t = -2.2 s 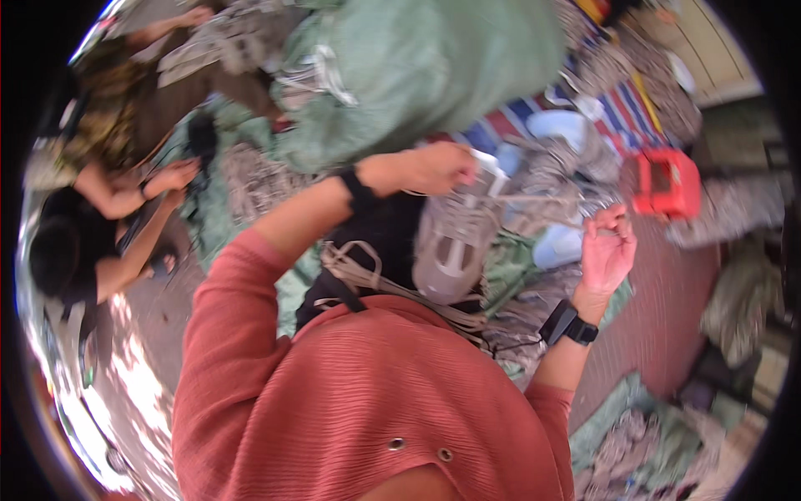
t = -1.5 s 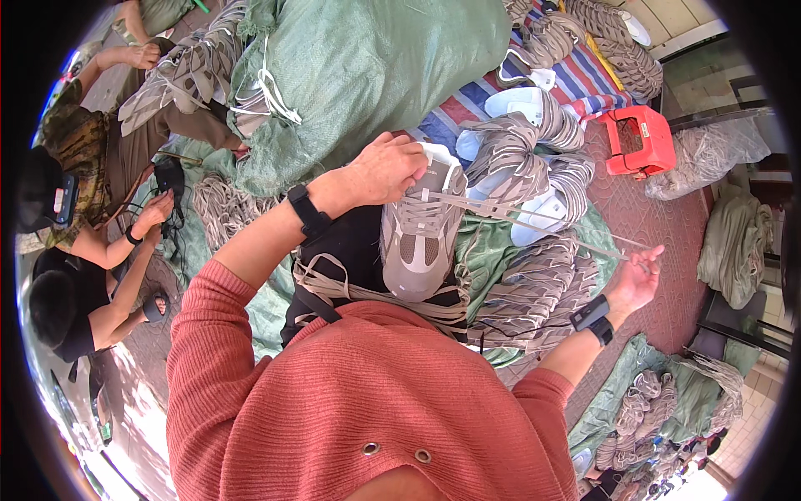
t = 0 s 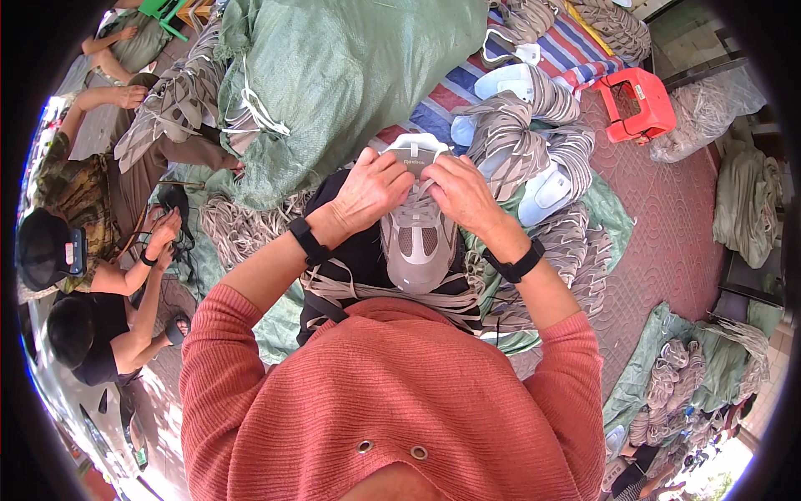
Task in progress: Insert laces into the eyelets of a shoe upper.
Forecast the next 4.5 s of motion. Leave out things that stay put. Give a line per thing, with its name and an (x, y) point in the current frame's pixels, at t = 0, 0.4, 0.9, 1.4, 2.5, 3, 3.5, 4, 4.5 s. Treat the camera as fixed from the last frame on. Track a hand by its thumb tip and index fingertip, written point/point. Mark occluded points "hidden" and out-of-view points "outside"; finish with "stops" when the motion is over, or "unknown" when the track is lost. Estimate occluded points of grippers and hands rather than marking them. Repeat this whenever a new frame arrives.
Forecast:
left hand: (403, 192)/(403, 185) (402, 178)/(402, 172) (414, 176)/(421, 164) (387, 224)/(381, 237) (287, 305)/(286, 275) (417, 196)/(411, 183) (415, 208)/(412, 203) (417, 221)/(410, 217) (380, 175)/(381, 169)
right hand: (435, 188)/(429, 179) (432, 176)/(441, 182) (439, 170)/(452, 180) (504, 123)/(498, 133) (453, 178)/(446, 176) (432, 182)/(429, 179) (432, 184)/(432, 181) (418, 192)/(419, 189) (401, 173)/(402, 169)

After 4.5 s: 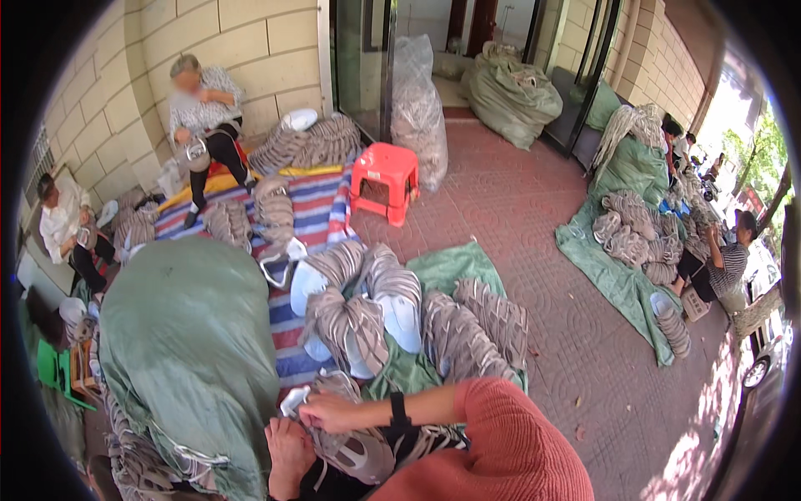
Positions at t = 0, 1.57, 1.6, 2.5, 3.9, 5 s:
grey shoelace: (328, 432) (320, 436) (321, 436) (345, 429) stops
left hand: (303, 437)/(299, 433) outside outside (329, 417)/(329, 415) (333, 420)/(331, 414) (331, 437)/(325, 432)
right hand: (312, 423)/(309, 421) (360, 459)/(353, 464) (367, 463)/(360, 469) (339, 394)/(337, 398) (346, 406)/(334, 402) (339, 405)/(327, 405)

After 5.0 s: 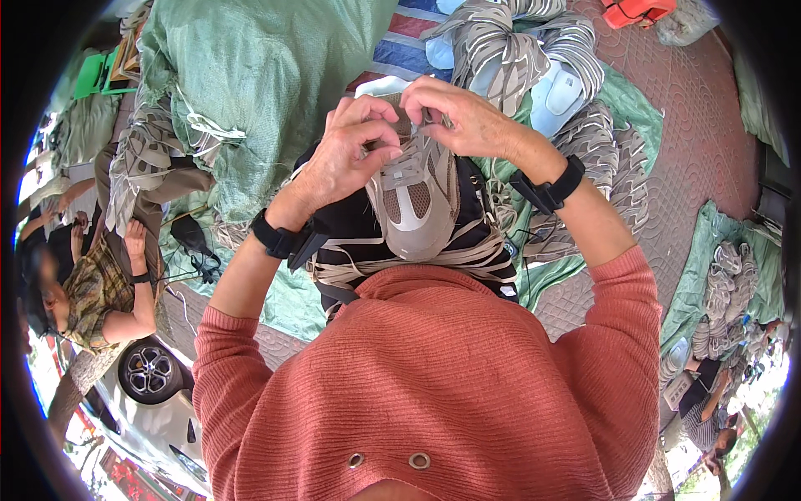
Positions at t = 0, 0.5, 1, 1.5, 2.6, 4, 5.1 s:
grey shoe upper: (413, 179) (409, 173) (421, 181) (428, 171) (410, 173) stops
grey shoelace: (408, 163) (403, 156) (419, 163) (429, 151) (409, 155) (405, 172) (412, 155)
left hand: (394, 160)/(391, 150) (393, 136)/(393, 129) (420, 138)/(419, 127) (431, 133)/(430, 119) (369, 150)/(375, 134) (385, 170)/(385, 173) (376, 147)/(379, 133)
right hand: (432, 127)/(419, 118) (424, 136)/(419, 129) (439, 137)/(441, 130) (458, 121)/(442, 96) (430, 131)/(429, 126) (422, 150)/(420, 142) (427, 128)/(426, 121)

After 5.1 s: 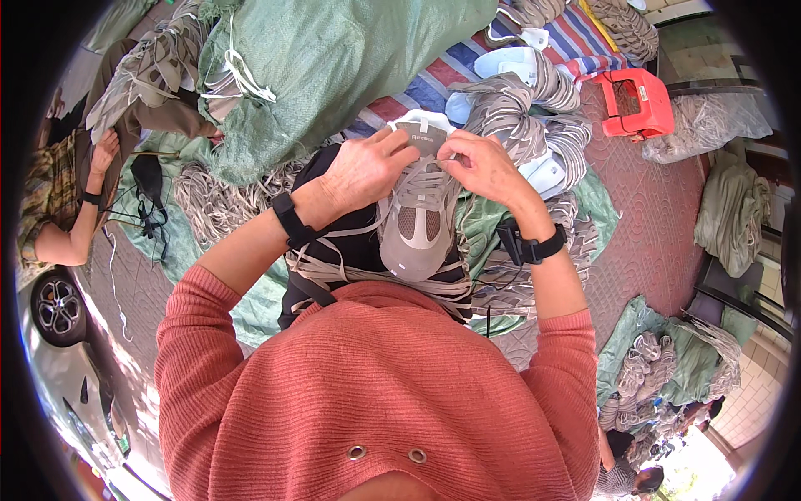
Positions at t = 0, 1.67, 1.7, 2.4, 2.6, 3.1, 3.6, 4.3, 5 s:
left hand: (399, 166)/(409, 155) (397, 178)/(399, 171) (396, 176)/(396, 171) (403, 162)/(390, 157) (400, 166)/(390, 159) (394, 171)/(390, 167) (406, 172)/(406, 158) (388, 159)/(372, 159) (126, 201)/(124, 199)
right hand: (445, 168)/(446, 162) (430, 163)/(428, 155) (427, 165)/(424, 155) (422, 165)/(423, 151) (444, 159)/(441, 155) (439, 221)/(424, 209) (448, 170)/(451, 170) (430, 175)/(432, 171) (625, 213)/(616, 213)

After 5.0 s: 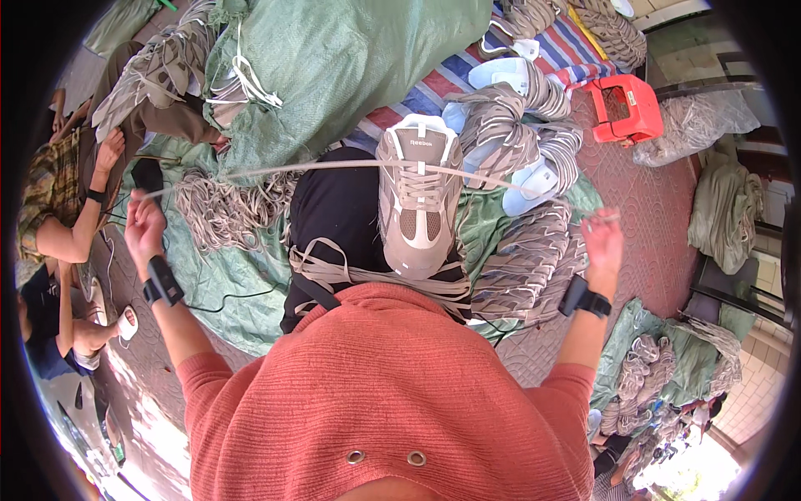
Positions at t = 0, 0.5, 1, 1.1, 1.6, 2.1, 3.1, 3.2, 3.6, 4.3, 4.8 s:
grey shoe upper: (419, 199) (419, 199) (417, 203) (413, 204) (387, 195) (381, 180) (404, 201) (405, 201) (414, 202) stops
grey shoelace: (419, 177) (426, 176) (410, 186) (406, 188) (388, 184) (381, 161) (412, 168) (409, 168) (421, 177) (409, 188) (410, 190)
left hand: (130, 201)/(128, 198) (190, 196)/(179, 189) (382, 171)/(380, 170) (377, 173)/(375, 172) (350, 161)/(347, 171) (351, 137)/(346, 143) (380, 165)/(385, 162) (379, 167)/(389, 160) (394, 152)/(403, 146) (382, 183)/(385, 171) (377, 173)/(379, 164)
right hand: (615, 212)/(607, 212) (598, 243)/(594, 236) (410, 152)/(402, 147) (401, 157)/(395, 149) (377, 158)/(370, 156) (369, 148)/(360, 137) (638, 126)/(629, 114) (656, 145)/(651, 131) (587, 146)/(583, 145) (416, 155)/(411, 146) (410, 153)/(413, 144)

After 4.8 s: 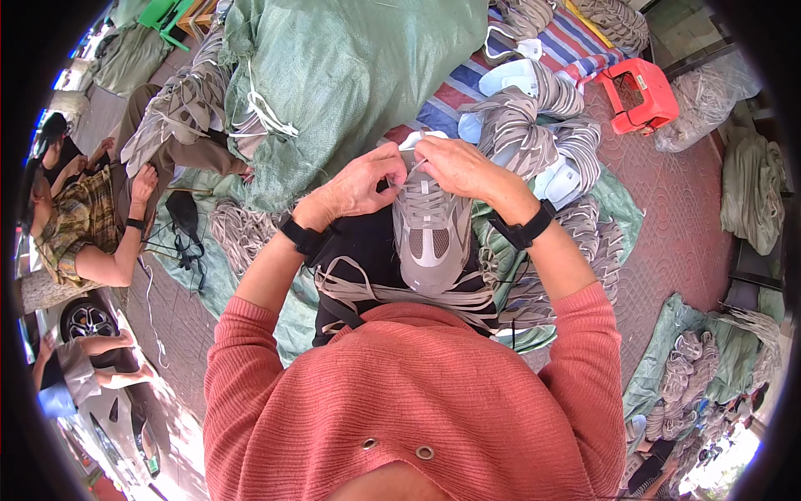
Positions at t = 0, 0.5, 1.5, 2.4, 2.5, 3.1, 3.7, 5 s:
left hand: (393, 189)/(394, 180) (391, 186)/(390, 172) (424, 175)/(422, 161) (374, 173)/(368, 172) (395, 170)/(390, 168) (429, 181)/(431, 173) stops
right hand: (423, 167)/(426, 158) (421, 167)/(425, 156) (487, 146)/(484, 141) (484, 175)/(481, 162) (472, 176)/(469, 163) (451, 192)/(447, 192) (453, 190)/(449, 193) (461, 190)/(461, 189)

